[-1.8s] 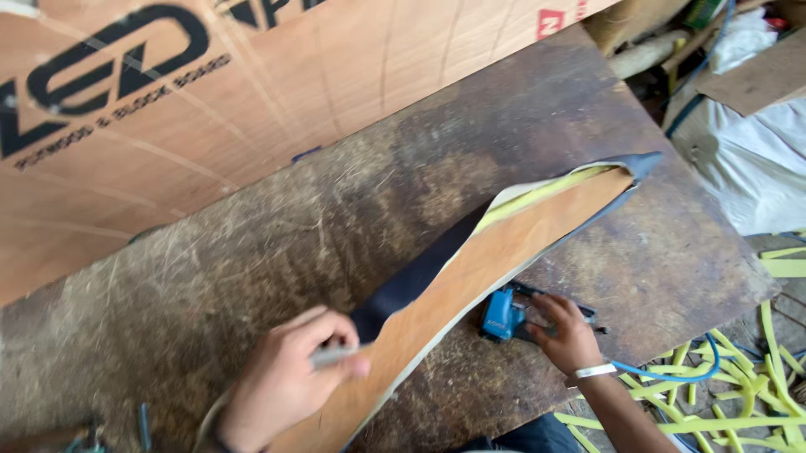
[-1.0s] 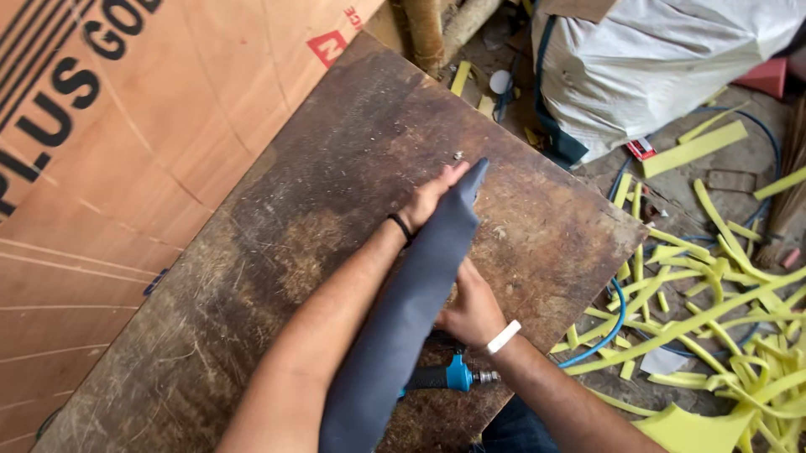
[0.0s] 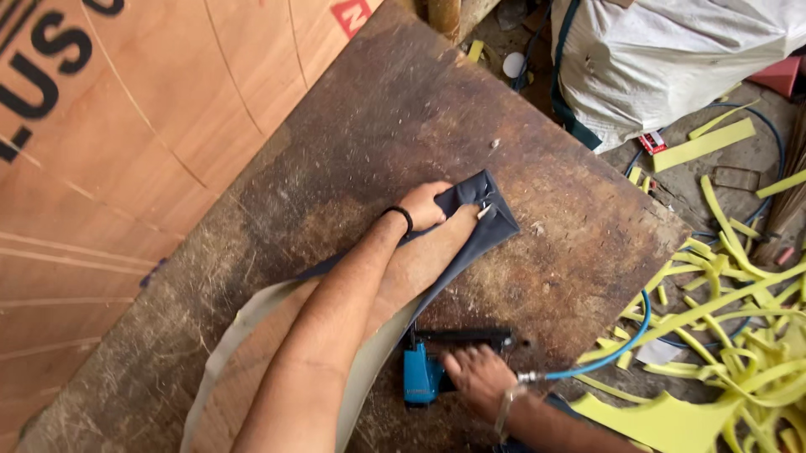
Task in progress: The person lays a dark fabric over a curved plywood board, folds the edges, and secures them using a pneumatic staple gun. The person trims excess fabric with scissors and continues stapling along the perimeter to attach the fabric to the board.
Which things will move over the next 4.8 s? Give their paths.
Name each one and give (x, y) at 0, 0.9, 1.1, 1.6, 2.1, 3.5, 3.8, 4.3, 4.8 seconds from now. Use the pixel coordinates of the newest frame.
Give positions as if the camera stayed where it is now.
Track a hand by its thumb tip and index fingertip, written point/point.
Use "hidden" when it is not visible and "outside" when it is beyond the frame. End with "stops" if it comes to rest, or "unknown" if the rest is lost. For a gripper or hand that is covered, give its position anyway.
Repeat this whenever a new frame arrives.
curved plywood board covered in dark fabric: (346, 333) (305, 341) (303, 336) (282, 343) (271, 350) (243, 356) (243, 356) (243, 356) (242, 370)
blue pneumatic staple gun: (438, 365) (458, 202) (443, 200) (527, 260) (484, 308) (457, 350) stops
left hand: (445, 213)/(455, 188) (437, 211)/(418, 197) (440, 215)/(419, 193) (319, 334)/(311, 326) outside/(310, 452) outside outside outside outside
right hand: (469, 379)/(454, 353) (457, 206)/(469, 213) (442, 213)/(454, 217) (519, 273)/(534, 254) (492, 321)/(484, 287) outside outside outside outside

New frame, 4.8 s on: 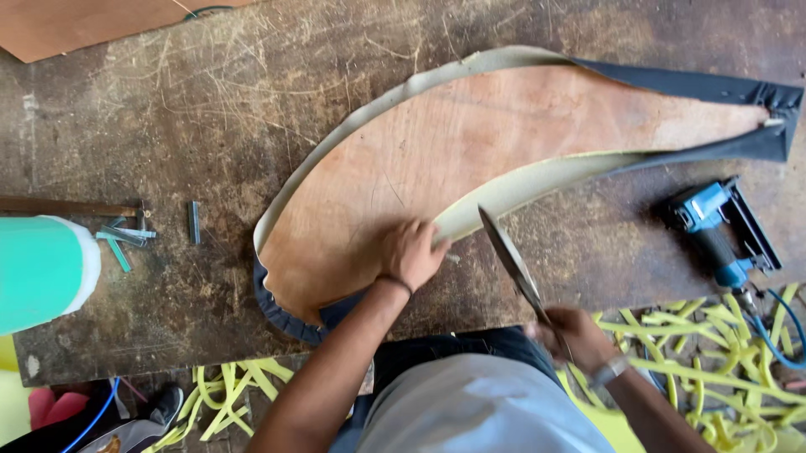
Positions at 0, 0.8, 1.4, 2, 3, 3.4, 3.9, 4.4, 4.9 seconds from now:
curved plywood board covered in dark fabric: (460, 138) (460, 133) (464, 128) (470, 131) (463, 147) (432, 147) (455, 133) (443, 151) (448, 144)
large metal scissors: (526, 287) (491, 292) (487, 294) (560, 292) (585, 285) (570, 265) (589, 240) (619, 266) (616, 244)
left hand: (455, 241)/(438, 229) (427, 253)/(412, 254) (428, 256)/(414, 255) (465, 241)/(466, 221) (500, 232)/(495, 201) (501, 196)/(492, 195) (514, 183)/(510, 179) (549, 174)/(557, 167) (547, 179)/(546, 178)
right hand: (523, 327)/(536, 337) (503, 331)/(521, 338) (495, 329)/(525, 345) (563, 329)/(580, 352) (584, 318)/(599, 346) (570, 296)/(576, 318) (585, 285)/(600, 310) (612, 299)/(620, 331) (606, 276)/(607, 305)

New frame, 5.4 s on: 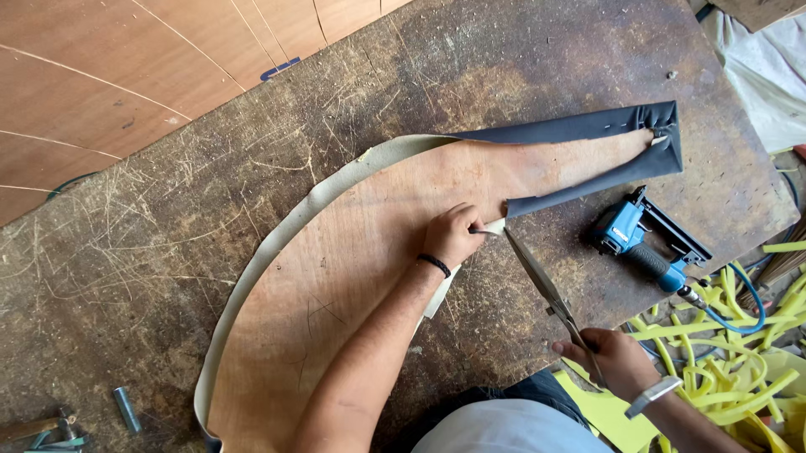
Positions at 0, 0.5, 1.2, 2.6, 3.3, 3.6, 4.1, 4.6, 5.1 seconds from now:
curved plywood board covered in dark fabric: (378, 220) (380, 218) (376, 239) (379, 237) (539, 199) (558, 172) (457, 182) (405, 207) (400, 186)
blue pneumatic staple gun: (645, 242) (645, 242) (574, 244) (609, 255) (668, 199) (668, 199) (668, 199) (599, 228) (584, 209)
large metal scissors: (557, 305) (536, 273) stops
left hand: (483, 229)/(474, 228) (488, 222)/(466, 221) (485, 202)/(463, 194) (344, 165)/(336, 168) (532, 258)/(527, 249) (564, 216)/(543, 222) (507, 113)/(509, 103) (448, 150)/(440, 134) (456, 80)/(479, 35)
right hand: (555, 349)/(581, 368) (579, 317)/(581, 303) (579, 270)/(593, 263) (573, 272)/(585, 250) (620, 146)/(568, 190) (578, 149)/(561, 186) (515, 147)/(495, 162) (538, 201)/(550, 192) (563, 224)/(571, 209)

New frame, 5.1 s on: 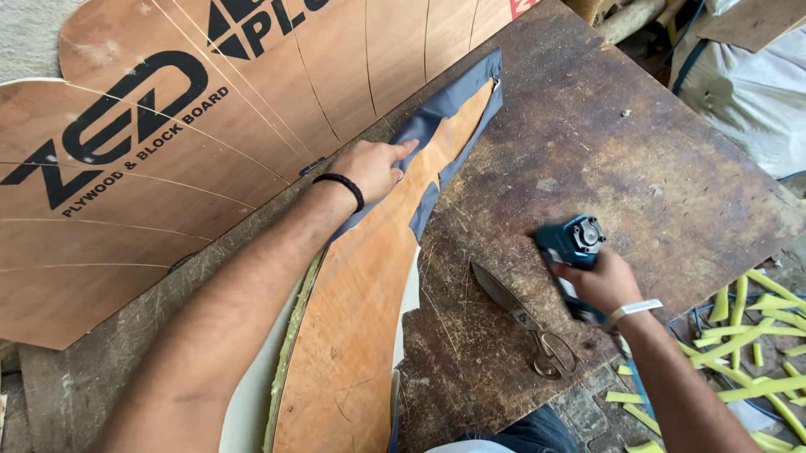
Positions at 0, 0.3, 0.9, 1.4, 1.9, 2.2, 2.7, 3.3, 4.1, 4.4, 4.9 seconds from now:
curved plywood board covered in dark fabric: (371, 271) (379, 261) (384, 234) (407, 203) (410, 202) (408, 203) (400, 206) (409, 199) (408, 194) (418, 185) (412, 213)
blue pneumatic staple gun: (577, 258) (496, 186) (460, 152) (509, 135) (506, 137) (564, 152) (557, 167) (555, 166) (522, 66) (522, 81) (495, 146)
left hand: (401, 176)/(414, 137) (412, 200)/(426, 141) (411, 192)/(395, 112) (442, 69)/(468, 87) (466, 114)/(467, 86) (469, 108)/(467, 83) (457, 71)/(472, 90) (471, 114)/(476, 77) (463, 113)/(470, 70) (468, 105)/(462, 84) (451, 130)/(448, 116)
right hand: (558, 277)/(568, 258) (492, 214)/(502, 213) (464, 184)/(468, 179) (507, 159)/(512, 151) (509, 161)/(516, 158) (544, 171)/(559, 146) (481, 86)/(471, 99) (525, 178)/(553, 160) (511, 92)/(518, 94) (507, 115)/(512, 116) (487, 174)/(491, 162)

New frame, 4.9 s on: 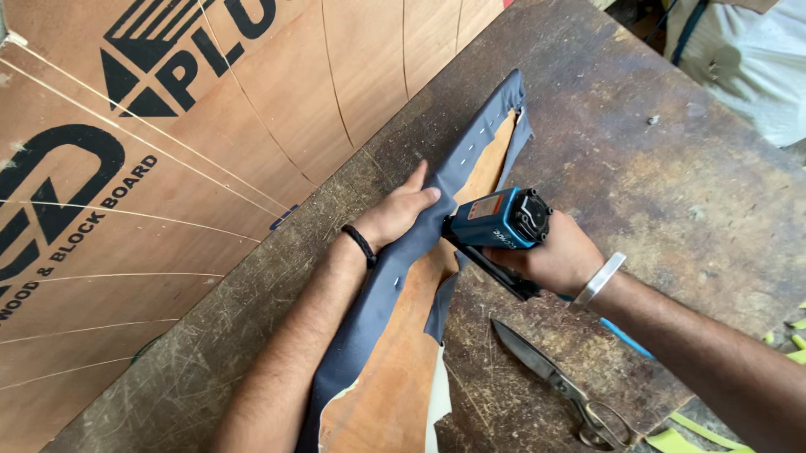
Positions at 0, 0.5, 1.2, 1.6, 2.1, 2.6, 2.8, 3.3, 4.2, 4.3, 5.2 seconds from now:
curved plywood board covered in dark fabric: (403, 296) (408, 304) (403, 327) (411, 354) (412, 376) outside outside outside outside outside outside
blue pneumatic staple gun: (501, 233) (530, 180) (490, 283) (536, 264) (507, 307) outside outside outside outside outside outside
left hand: (438, 190)/(430, 161) (452, 223)/(448, 156) (409, 238)/(419, 195) (436, 280)/(446, 222) (435, 325)/(424, 231) (391, 392)/(399, 312) (407, 406)/(399, 319) (407, 450)/(394, 335) outside/(378, 390) outside/(380, 407) outside
right hand: (491, 256)/(494, 234) (521, 204)/(536, 205) (489, 304)/(492, 274) (520, 284)/(532, 262) (501, 317)/(511, 285) outside/(484, 420) outside/(495, 424) outside/(490, 435) outside outside outside

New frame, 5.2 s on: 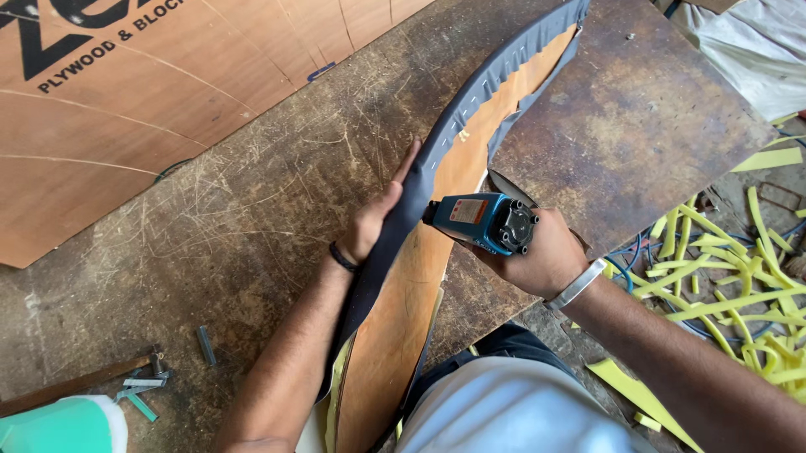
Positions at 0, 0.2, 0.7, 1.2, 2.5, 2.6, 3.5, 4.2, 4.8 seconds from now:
curved plywood board covered in dark fabric: (428, 208) (434, 192) (441, 207) (438, 218) (452, 219) (459, 216) (449, 197) (425, 139) (398, 135)
blue pneumatic staple gun: (485, 224) (478, 215) (490, 185) (470, 206) (472, 251) (472, 267) (514, 262) (492, 246) (459, 222)
left hand: (393, 188)/(415, 147) (416, 199)/(412, 141) (425, 205)/(432, 143) (423, 221)/(425, 142) (388, 284)/(392, 219) (370, 285)/(373, 241) (330, 219)/(331, 220) (416, 247)/(407, 234) (356, 167)/(376, 125)
right hand: (472, 253)/(480, 232) (470, 245)/(483, 220) (480, 217)/(504, 202) (463, 232)/(480, 207) (463, 277)/(478, 261) (468, 293)/(485, 278) (519, 293)/(501, 254) (420, 206)/(444, 240) (380, 231)/(391, 256)

